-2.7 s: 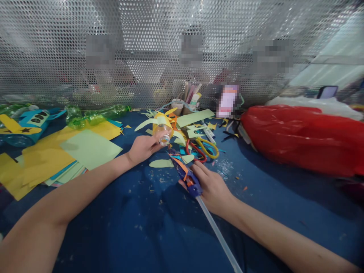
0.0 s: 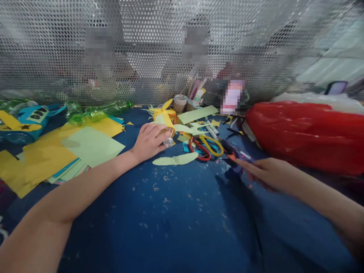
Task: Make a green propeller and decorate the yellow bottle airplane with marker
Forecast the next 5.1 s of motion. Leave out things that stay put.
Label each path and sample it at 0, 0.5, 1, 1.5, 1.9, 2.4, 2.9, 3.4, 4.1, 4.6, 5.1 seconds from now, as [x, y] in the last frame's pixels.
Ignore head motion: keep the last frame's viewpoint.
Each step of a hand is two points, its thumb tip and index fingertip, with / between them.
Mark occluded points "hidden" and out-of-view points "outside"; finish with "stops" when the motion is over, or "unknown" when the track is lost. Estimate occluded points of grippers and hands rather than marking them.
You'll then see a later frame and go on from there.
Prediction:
green paper propeller: [175, 160] [172, 158] [172, 158] [170, 152] [170, 150] [169, 150] [169, 150] [170, 151] [170, 154] stops
left hand: [170, 143]/[169, 135] [171, 142]/[172, 132] [170, 142]/[174, 134] [171, 146]/[175, 138] [170, 145]/[176, 138] [170, 145]/[176, 138] [170, 145]/[176, 139] [170, 147]/[177, 140] [171, 153]/[178, 144] stops
right hand: [232, 160]/[251, 183] [185, 158]/[179, 158] [179, 155]/[181, 154] [175, 151]/[178, 153] [176, 150]/[180, 152] [175, 149]/[180, 152] [175, 149]/[180, 152] [171, 153]/[178, 150] [171, 153]/[179, 153] [174, 151]/[178, 154] [170, 156]/[178, 154]

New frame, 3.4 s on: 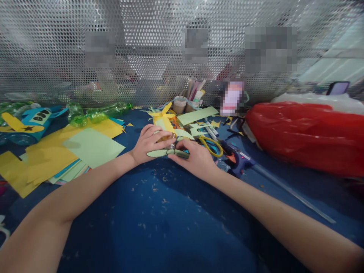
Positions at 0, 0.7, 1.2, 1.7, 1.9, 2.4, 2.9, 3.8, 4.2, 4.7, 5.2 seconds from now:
yellow bottle airplane: [163, 124] [164, 126] [165, 125] [165, 126] [165, 127] [163, 133] stops
green paper propeller: [169, 152] [170, 155] [170, 155] [171, 156] [170, 157] [168, 162] [166, 162] [159, 162] [164, 163] stops
left hand: [169, 148]/[176, 141] [170, 154]/[177, 145] [170, 153]/[178, 145] [170, 151]/[177, 145] [170, 155]/[177, 148] [152, 136]/[160, 125] [138, 114]/[147, 128] [169, 149]/[165, 141] [157, 164]/[165, 157] [160, 162]/[163, 159] [154, 162]/[161, 159]
right hand: [170, 154]/[177, 151] [171, 154]/[179, 154] [173, 152]/[178, 155] [170, 157]/[178, 155] [171, 158]/[178, 156] [173, 164]/[173, 155] [173, 169]/[165, 155] [169, 179]/[165, 158] [169, 179]/[167, 160] [169, 179]/[167, 161] [191, 169]/[193, 163]

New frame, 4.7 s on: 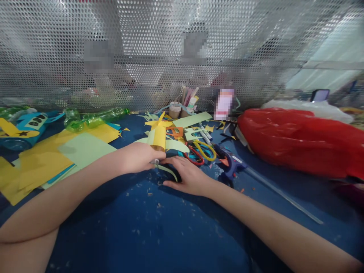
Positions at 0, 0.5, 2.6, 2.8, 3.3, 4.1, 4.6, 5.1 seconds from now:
yellow bottle airplane: [158, 136] [157, 136] [154, 135] [154, 136] [156, 137] [157, 138] [155, 140] [157, 145]
green paper propeller: [160, 167] [158, 168] [140, 159] [140, 159] [135, 160] [133, 160] [122, 158] [119, 164]
yellow-handled scissors: [205, 150] [205, 150] hidden hidden [246, 137] stops
red-handled scissors: [193, 155] [193, 155] hidden hidden hidden hidden hidden [240, 142]
white marker with black end: hidden hidden [194, 135] [194, 135] [194, 135] [194, 131] [192, 129] [175, 107]
left hand: [155, 166]/[158, 163] [149, 166]/[155, 163] [146, 158]/[145, 155] [146, 158]/[146, 154] [146, 156]/[142, 157] [143, 155]/[140, 156] [126, 153]/[132, 157] [128, 161]/[127, 162]
right hand: [163, 183]/[162, 165] [185, 173]/[187, 167] unknown

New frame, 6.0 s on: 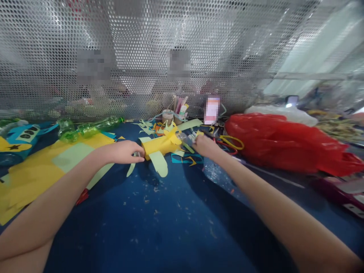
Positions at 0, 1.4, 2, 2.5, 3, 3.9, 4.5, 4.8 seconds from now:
yellow bottle airplane: [160, 145] [162, 143] [162, 143] [162, 143] [162, 143] [161, 144] [163, 152] [162, 152]
white marker with black end: [195, 138] [191, 160] [198, 157] [256, 121] [207, 142] [195, 143] [202, 149] [183, 165]
black marker cap: hidden [168, 172] [173, 171] [187, 204] [184, 205] hidden hidden hidden
left hand: [144, 159]/[144, 160] [176, 172]/[175, 173] [181, 168]/[175, 183] [193, 207]/[184, 216] [186, 207]/[193, 210] [148, 165]/[155, 153] [155, 178]/[159, 173] [156, 181]/[161, 173]
right hand: [194, 142]/[194, 141] [175, 152]/[183, 160] [178, 151]/[190, 158] [243, 109]/[256, 124] [191, 136]/[187, 139] [187, 144]/[188, 140] [194, 140]/[194, 143] [178, 160]/[173, 160]

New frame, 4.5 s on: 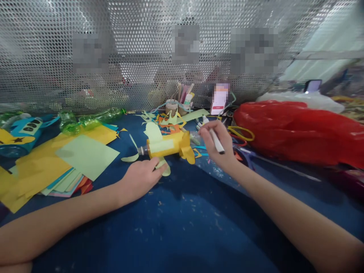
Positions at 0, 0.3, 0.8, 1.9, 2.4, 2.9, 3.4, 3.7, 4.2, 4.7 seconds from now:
white marker with black end: [215, 138] [197, 158] [187, 161] [180, 162] [178, 163] [178, 164] [185, 162] [185, 163] [183, 167] [179, 162]
left hand: [158, 170]/[163, 165] [160, 173]/[165, 165] [170, 187]/[163, 171] [171, 192]/[164, 177] stops
right hand: [201, 131]/[201, 134] [184, 152]/[178, 152] [177, 155]/[172, 159] [169, 160]/[173, 162] [166, 160]/[173, 163] [167, 162]/[173, 165] [174, 159]/[181, 162] [173, 160]/[180, 163] [170, 164]/[177, 168] [166, 159]/[173, 162]

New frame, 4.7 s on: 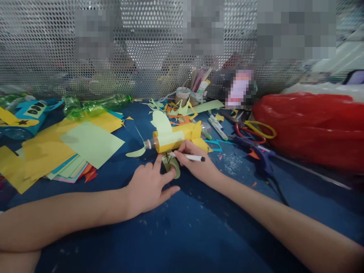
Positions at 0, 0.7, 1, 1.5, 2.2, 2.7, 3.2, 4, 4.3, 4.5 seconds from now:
white marker with black end: [188, 156] [196, 157] [195, 157] [186, 157] [194, 155] [190, 153] stops
right hand: [174, 152]/[181, 156] [185, 156]/[190, 158] [184, 155]/[189, 158] [173, 155]/[179, 158] [182, 150]/[188, 154] [178, 148]/[186, 153] stops

